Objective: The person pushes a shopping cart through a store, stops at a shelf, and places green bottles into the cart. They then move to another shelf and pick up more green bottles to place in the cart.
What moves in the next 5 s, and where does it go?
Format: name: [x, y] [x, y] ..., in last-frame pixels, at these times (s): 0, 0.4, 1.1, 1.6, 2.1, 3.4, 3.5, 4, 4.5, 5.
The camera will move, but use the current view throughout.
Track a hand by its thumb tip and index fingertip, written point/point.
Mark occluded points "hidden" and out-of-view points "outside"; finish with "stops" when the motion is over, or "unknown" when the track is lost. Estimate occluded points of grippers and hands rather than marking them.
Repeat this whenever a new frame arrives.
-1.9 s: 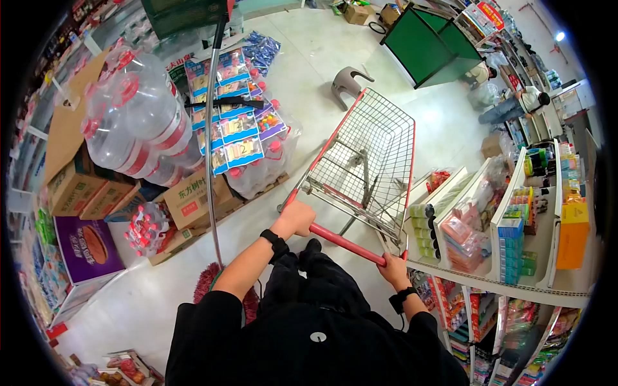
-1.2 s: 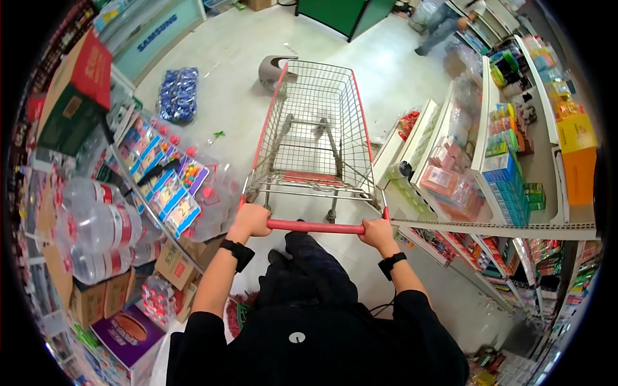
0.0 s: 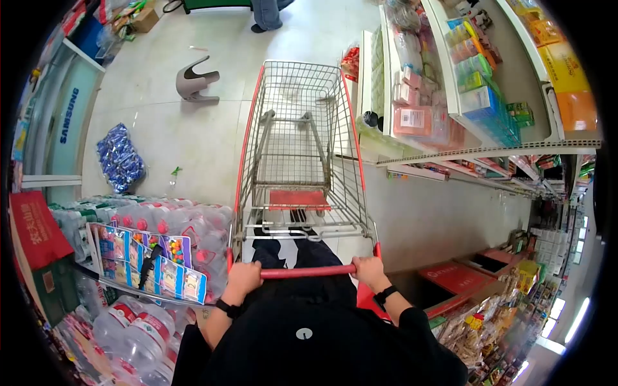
wire shopping cart with red handle: [298, 156] [310, 112] [289, 35] outside outside outside outside outside outside outside
left hand: [259, 277]/[254, 271] [251, 209]/[245, 204] [237, 96]/[232, 97] [247, 26]/[244, 27] outside outside outside outside outside outside
right hand: [351, 270]/[357, 265] [350, 214]/[355, 212] [334, 105]/[339, 105] [328, 42]/[331, 42] [333, 5]/[336, 5] outside outside outside outside outside

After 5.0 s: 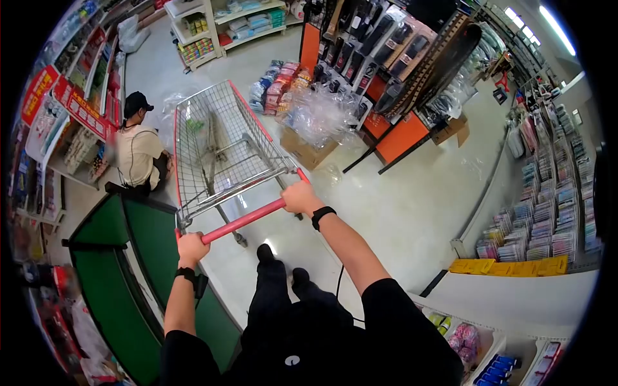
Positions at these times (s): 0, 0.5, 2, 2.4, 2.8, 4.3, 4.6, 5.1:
wire shopping cart with red handle: [224, 156] [204, 121] [198, 56] [197, 43] [199, 33] [208, 18] [220, 12] [235, 2]
left hand: [206, 240]/[202, 240] [185, 200]/[182, 202] [176, 108]/[174, 111] [172, 88]/[170, 90] [176, 71]/[174, 74] [172, 46]/[171, 47] [179, 35]/[178, 36] [197, 17]/[197, 18]
right hand: [289, 204]/[291, 200] [261, 164]/[263, 161] [240, 81]/[242, 80] [229, 65]/[232, 64] [229, 50]/[231, 50] [211, 37]/[216, 35] [213, 33]/[218, 32] [219, 22]/[223, 23]

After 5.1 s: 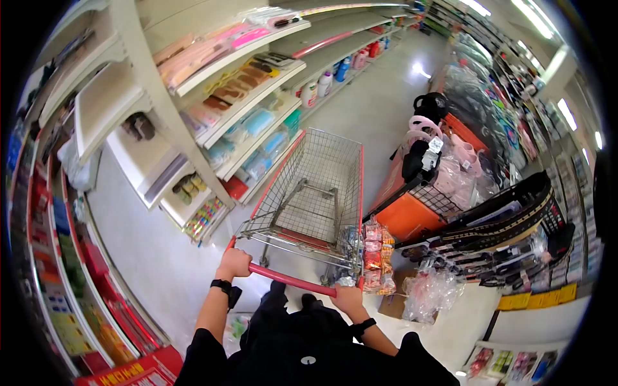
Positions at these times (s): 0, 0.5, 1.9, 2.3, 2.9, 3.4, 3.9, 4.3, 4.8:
wire shopping cart with red handle: [309, 205] [326, 160] [365, 75] [379, 65] [389, 51] [398, 45] [406, 42] [409, 38] [414, 35]
left hand: [247, 268]/[244, 265] [257, 201]/[257, 198] [323, 89]/[320, 88] [339, 72]/[337, 72] [359, 55]/[357, 56] [373, 47]/[371, 47] [385, 43]/[383, 44] [391, 40]/[389, 40] [398, 36]/[397, 36]
right hand: [329, 294]/[338, 292] [328, 240]/[336, 243] [369, 113]/[373, 116] [380, 94]/[383, 96] [393, 73]/[395, 74] [401, 62]/[403, 64] [411, 57]/[412, 59] [415, 52]/[417, 53] [419, 47]/[420, 49]

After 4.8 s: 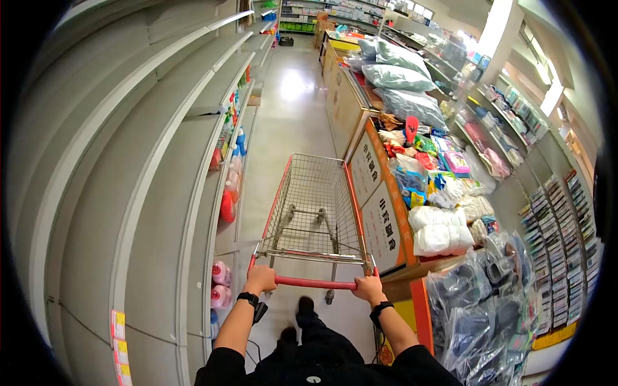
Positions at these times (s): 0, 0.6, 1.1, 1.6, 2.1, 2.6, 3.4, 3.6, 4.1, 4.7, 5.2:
wire shopping cart with red handle: [315, 214] [316, 140] [306, 105] [308, 84] [307, 71] [302, 61] [294, 57] [292, 59] [293, 77] [289, 83] [286, 87]
green glass bottle: hidden hidden hidden hidden hidden [232, 96] [232, 96] [232, 96] [232, 96] [233, 97] [223, 109]
left hand: [272, 283]/[268, 280] [283, 187]/[279, 187] [279, 138]/[277, 138] [289, 105]/[287, 106] [293, 89]/[291, 90] [293, 73]/[292, 73] [287, 62]/[286, 63] [287, 63]/[286, 63] [283, 76]/[283, 75] [236, 92]/[233, 87] [221, 97]/[215, 96]
right hand: [354, 287]/[359, 286] [348, 191]/[351, 191] [334, 143]/[337, 143] [333, 110]/[335, 110] [330, 91]/[331, 91] [325, 77]/[327, 76] [314, 62]/[315, 62] [315, 63]/[316, 62] [323, 69]/[325, 68] [318, 71]/[319, 70] [317, 72]/[318, 70]

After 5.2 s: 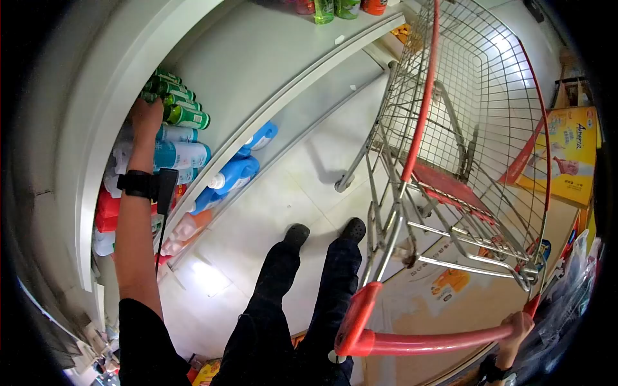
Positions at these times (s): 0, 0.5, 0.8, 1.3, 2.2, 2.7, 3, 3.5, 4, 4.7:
wire shopping cart with red handle: [454, 164] [444, 173] [441, 172] [463, 173] [515, 183] [507, 178] [494, 175] [467, 166] [457, 163] [462, 163]
green glass bottle: [182, 117] [181, 115] [223, 100] [343, 76] [414, 123] [416, 134] [420, 142] [410, 144] stops
green glass bottle: [179, 102] [179, 102] [179, 102] [179, 102] [179, 102] [179, 102] [179, 102] [179, 102] [182, 96] [202, 91]
left hand: [157, 96]/[140, 92] [156, 105]/[152, 97] [199, 113]/[196, 100] unknown
right hand: [509, 318]/[513, 325] [502, 325]/[508, 332] [499, 327]/[506, 332] [499, 328]/[505, 334] [521, 314]/[516, 330] [519, 314]/[515, 328] [518, 315]/[512, 327] [511, 317]/[509, 329] stops

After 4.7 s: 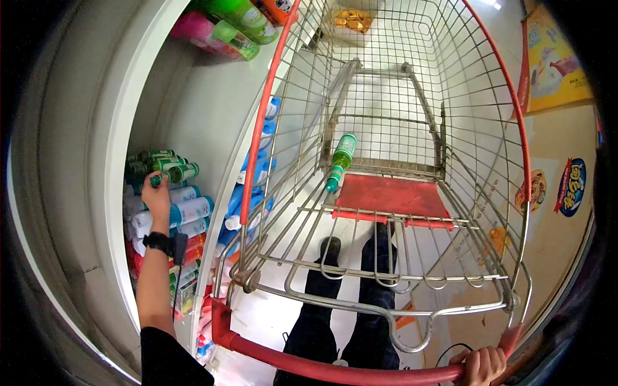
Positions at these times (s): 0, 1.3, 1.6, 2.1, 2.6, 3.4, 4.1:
wire shopping cart with red handle: [386, 174] [436, 172] [433, 173] [428, 172] [403, 175] [376, 176] [381, 174]
green glass bottle: [177, 174] [372, 152] [378, 146] [369, 152] [364, 151] stops
left hand: [164, 176]/[159, 173] [373, 163]/[384, 153] [376, 157]/[383, 151] [367, 157]/[371, 152] [209, 142]/[216, 131] [151, 175]/[149, 154] [140, 173]/[133, 159]
right hand: [468, 350]/[471, 360] [486, 344]/[484, 360] [485, 344]/[483, 361] [486, 345]/[483, 358] [474, 347]/[475, 356] [462, 345]/[462, 359] [442, 355]/[463, 358]

